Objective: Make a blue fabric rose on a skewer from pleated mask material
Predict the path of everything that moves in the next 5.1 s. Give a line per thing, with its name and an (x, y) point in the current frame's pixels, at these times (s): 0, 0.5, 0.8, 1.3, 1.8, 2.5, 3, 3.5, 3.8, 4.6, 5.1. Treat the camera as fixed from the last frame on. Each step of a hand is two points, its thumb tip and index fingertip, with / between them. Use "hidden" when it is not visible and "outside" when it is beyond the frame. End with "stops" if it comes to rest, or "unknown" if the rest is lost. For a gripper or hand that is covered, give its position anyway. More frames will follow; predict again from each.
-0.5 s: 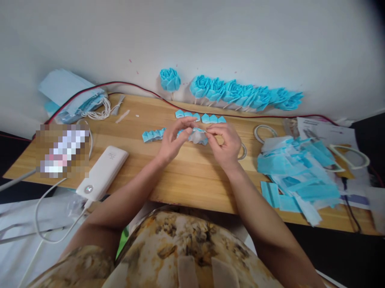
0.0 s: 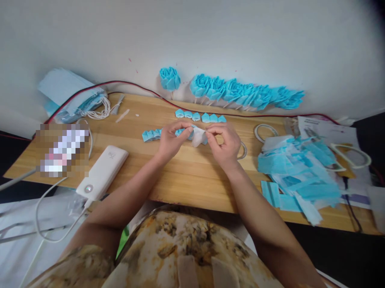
blue and white mask fabric piece: (199, 135) (201, 130) (201, 114) (197, 134) (190, 132) (210, 127) (202, 133) (202, 134) (196, 137) (199, 132) (199, 128)
left hand: (194, 127)/(192, 131) (193, 124)/(190, 130) (189, 120)/(188, 126) (201, 134)/(195, 119) (193, 124)/(187, 129) (188, 119)/(190, 119) (198, 133)/(190, 141) (197, 125)/(193, 138) (198, 130)/(192, 132) (191, 119)/(192, 121) (204, 133)/(196, 145)
right hand: (207, 132)/(205, 134) (211, 126)/(207, 123) (210, 126)/(210, 116) (205, 130)/(204, 135) (218, 121)/(210, 125) (216, 122)/(214, 129) (208, 125)/(206, 131) (209, 125)/(207, 133) (202, 130)/(204, 138) (206, 132)/(207, 132) (206, 131)/(203, 131)

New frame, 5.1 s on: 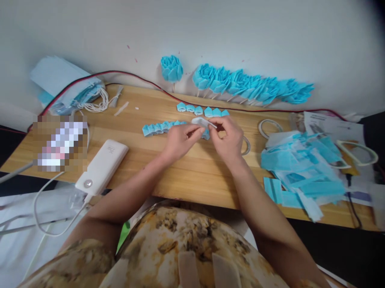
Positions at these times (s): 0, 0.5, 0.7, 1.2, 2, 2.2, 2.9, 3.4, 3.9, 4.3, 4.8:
blue and white mask fabric piece: (203, 122) (204, 127) (206, 129) (204, 133) (203, 133) (203, 133) (202, 131) (199, 132) (199, 133) (198, 130) (203, 133)
left hand: (208, 127)/(199, 140) (201, 124)/(200, 131) (207, 129)/(202, 137) (203, 124)/(196, 130) (195, 122)/(193, 128) (194, 122)/(193, 128) (192, 112)/(195, 121) (196, 124)/(194, 128) (200, 125)/(197, 129) (196, 121)/(194, 131) (196, 118)/(198, 126)
right hand: (210, 126)/(206, 126) (215, 124)/(216, 113) (208, 125)/(208, 111) (202, 129)/(203, 115) (206, 125)/(205, 116) (205, 125)/(206, 114) (207, 123)/(207, 114) (212, 119)/(208, 116) (204, 127)/(200, 127) (206, 125)/(204, 121) (205, 125)/(203, 114)

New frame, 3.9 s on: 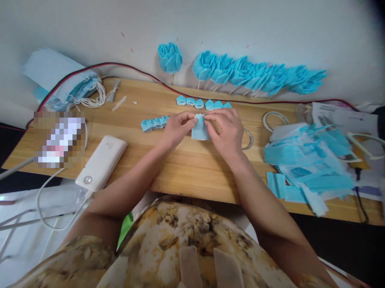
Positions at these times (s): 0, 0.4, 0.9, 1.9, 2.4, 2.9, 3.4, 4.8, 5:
blue and white mask fabric piece: (200, 127) (198, 123) (203, 126) (201, 127) (200, 128) (199, 130) (201, 130) (203, 118) (204, 118)
left hand: (200, 118)/(197, 122) (196, 113)/(194, 124) (196, 111)/(198, 120) (197, 108)/(194, 123) (195, 113)/(191, 121) (195, 112)/(190, 121) (197, 110)/(193, 121) (195, 111)/(194, 118) (201, 111)/(199, 118)
right hand: (205, 120)/(201, 120) (206, 118)/(205, 114) (205, 118)/(204, 106) (202, 121)/(200, 124) (207, 117)/(204, 124) (200, 120)/(203, 125) (203, 119)/(204, 126) (206, 118)/(207, 106) (207, 118)/(208, 105)

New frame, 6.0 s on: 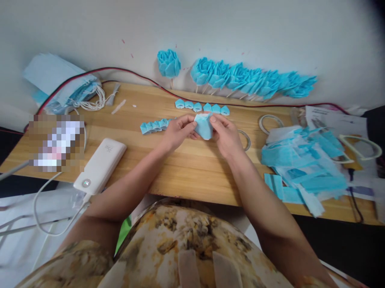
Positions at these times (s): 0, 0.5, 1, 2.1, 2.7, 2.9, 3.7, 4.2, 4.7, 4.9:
blue and white mask fabric piece: (203, 126) (203, 131) (204, 131) (200, 131) (197, 132) (197, 134) (198, 130) (195, 123) stops
left hand: (201, 121)/(199, 124) (201, 116)/(195, 126) (203, 117)/(196, 126) (200, 125)/(198, 128) (200, 127)/(199, 128) (197, 128)/(199, 129) (200, 126)/(197, 128) (198, 117)/(193, 121) (192, 109)/(192, 116) (191, 110)/(189, 120)
right hand: (209, 116)/(204, 115) (205, 118)/(205, 126) (211, 115)/(207, 125) (212, 116)/(210, 117) (201, 124)/(199, 128) (201, 125)/(199, 130) (209, 118)/(203, 123) (208, 115)/(206, 127) (201, 120)/(209, 130) (200, 121)/(207, 125)

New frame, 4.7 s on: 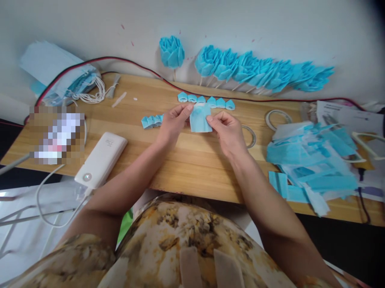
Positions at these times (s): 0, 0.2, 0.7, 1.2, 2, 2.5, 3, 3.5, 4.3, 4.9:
blue and white mask fabric piece: (200, 118) (201, 119) (202, 125) (208, 119) (210, 115) (200, 110) (196, 106) (201, 107) (198, 115) (200, 111)
left hand: (196, 102)/(196, 110) (195, 103)/(192, 114) (200, 106)/(197, 117) (205, 116)/(199, 121) (195, 105)/(194, 113) (208, 117)/(205, 115) (193, 108)/(190, 107) (197, 107)/(190, 111) (191, 111)/(187, 96) (193, 113)/(188, 96)
right hand: (205, 114)/(214, 125) (204, 115)/(211, 120) (202, 121)/(199, 118) (203, 120)/(204, 111) (212, 113)/(213, 106) (205, 124)/(197, 107) (210, 119)/(206, 109) (204, 121)/(202, 124) (200, 126)/(202, 128) (208, 115)/(212, 120)

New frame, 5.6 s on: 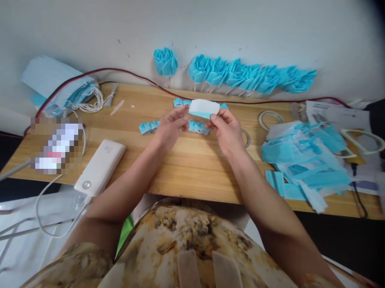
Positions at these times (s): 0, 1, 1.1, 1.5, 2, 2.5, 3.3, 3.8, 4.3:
blue and white mask fabric piece: (204, 109) (194, 115) (195, 115) (195, 114) (201, 121) (192, 114) (193, 117) (194, 117) (196, 118)
left hand: (191, 115)/(188, 107) (195, 113)/(191, 114) (191, 109)/(185, 105) (196, 117)/(191, 124) (198, 124)/(196, 131) (194, 111)/(188, 121) (194, 117)/(193, 116) (197, 119)/(195, 120) (201, 120)/(198, 120)
right hand: (211, 113)/(210, 115) (199, 121)/(201, 114) (199, 121)/(201, 111) (196, 123)/(198, 113) (203, 118)/(204, 109) (199, 126)/(197, 107) (195, 128)/(191, 129) (198, 123)/(201, 126) (199, 121)/(201, 107)

